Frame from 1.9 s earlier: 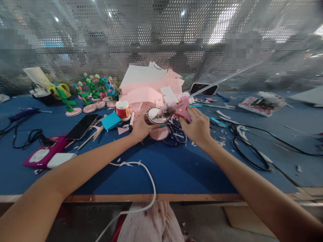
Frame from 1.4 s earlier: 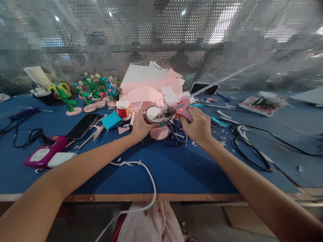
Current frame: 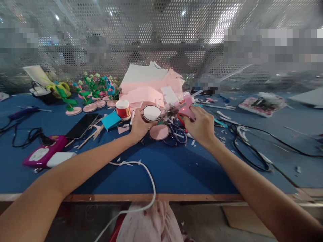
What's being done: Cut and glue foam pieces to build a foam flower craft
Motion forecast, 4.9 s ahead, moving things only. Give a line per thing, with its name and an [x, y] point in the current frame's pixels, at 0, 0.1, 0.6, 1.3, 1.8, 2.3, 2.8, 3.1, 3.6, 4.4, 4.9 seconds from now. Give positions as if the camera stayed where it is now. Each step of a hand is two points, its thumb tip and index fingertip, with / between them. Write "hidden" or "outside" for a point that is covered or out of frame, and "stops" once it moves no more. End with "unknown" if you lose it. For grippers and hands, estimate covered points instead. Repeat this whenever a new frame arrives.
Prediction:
pink hot glue gun: [185, 108] [185, 107] [181, 110] [185, 108] [186, 107] [187, 107] [189, 105] [190, 105] stops
right hand: [186, 116]/[183, 111] [186, 115]/[184, 111] [176, 117]/[180, 112] [182, 116]/[184, 111] [185, 115]/[185, 109] [186, 114]/[187, 107] [188, 113]/[189, 106] [189, 113]/[189, 106] [191, 111]/[192, 106] [186, 114]/[189, 108] [189, 112]/[190, 107]

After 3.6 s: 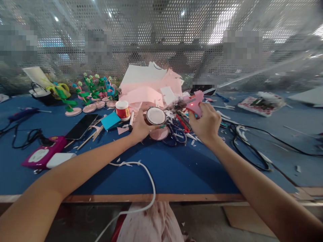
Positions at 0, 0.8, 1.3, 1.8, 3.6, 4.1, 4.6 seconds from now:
pink hot glue gun: [193, 104] [189, 105] [192, 104] [194, 103] [183, 109] [186, 107] [194, 103]
left hand: [162, 127]/[149, 110] [157, 122]/[143, 108] [159, 122]/[144, 108] [160, 125]/[147, 109] [163, 126]/[150, 110] [159, 123]/[145, 108] [160, 123]/[145, 108]
right hand: [190, 111]/[192, 106] [185, 114]/[188, 108] [189, 112]/[190, 107] [192, 111]/[191, 106] [182, 117]/[181, 113] [187, 115]/[185, 110] [189, 111]/[192, 105]

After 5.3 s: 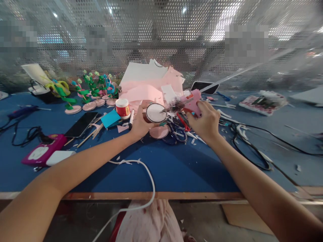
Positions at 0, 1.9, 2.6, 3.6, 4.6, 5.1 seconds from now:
pink hot glue gun: [192, 102] [191, 102] [213, 100] [196, 118] stops
round white base with dark rim: [156, 113] [157, 114] [149, 111] [149, 108] [153, 113] [156, 115]
pink foam disc: [158, 131] [158, 131] [158, 131] [158, 131] [165, 111] [160, 113]
left hand: [162, 125]/[149, 107] [164, 127]/[152, 108] [157, 118]/[142, 107] [157, 118]/[142, 101] [163, 126]/[152, 104] [163, 126]/[153, 106]
right hand: [186, 111]/[190, 107] [185, 112]/[189, 107] [202, 105]/[210, 104] [159, 131]/[169, 131] [171, 104]/[177, 110] [167, 108]/[172, 114]

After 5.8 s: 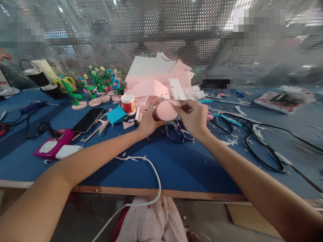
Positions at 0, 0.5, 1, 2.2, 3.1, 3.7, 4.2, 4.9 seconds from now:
round white base with dark rim: [163, 111] [163, 111] [165, 111] [166, 111] [167, 112] [166, 112] [167, 111] [169, 115]
left hand: [170, 123]/[161, 102] [171, 122]/[162, 101] [172, 123]/[162, 101] [165, 110]/[161, 110] [165, 108]/[160, 113] [165, 109]/[161, 112] [169, 118]/[163, 109] [169, 119]/[166, 115]
right hand: [173, 106]/[180, 112] [174, 104]/[186, 103] [165, 114]/[175, 115] [171, 108]/[177, 111] [170, 109]/[178, 113] stops

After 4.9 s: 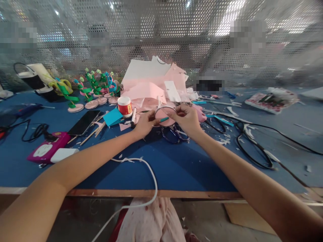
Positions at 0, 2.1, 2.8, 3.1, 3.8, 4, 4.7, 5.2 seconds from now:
left hand: [164, 120]/[162, 116] [163, 111]/[161, 113] [162, 111]/[160, 113] [162, 114]/[160, 114] [165, 118]/[159, 112] [165, 118]/[161, 111] [166, 124]/[161, 113] [166, 122]/[161, 110]

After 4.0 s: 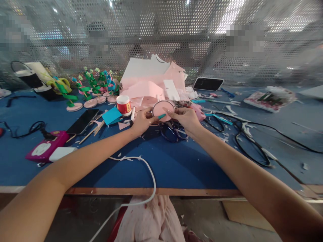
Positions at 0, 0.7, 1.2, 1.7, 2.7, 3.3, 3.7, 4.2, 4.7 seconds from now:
round white base with dark rim: [163, 111] [162, 115] [163, 114] [165, 113] [164, 117] [165, 117] [163, 113] stops
pink foam disc: [164, 111] [162, 115] [163, 114] [166, 113] [165, 118] [165, 118] [164, 114] stops
left hand: [164, 117]/[159, 110] [164, 123]/[159, 112] [165, 121]/[160, 109] [167, 123]/[162, 111] [167, 122]/[163, 119] [167, 123]/[164, 121] [162, 115]/[160, 116] [162, 113]/[159, 114] [159, 112]/[158, 109]

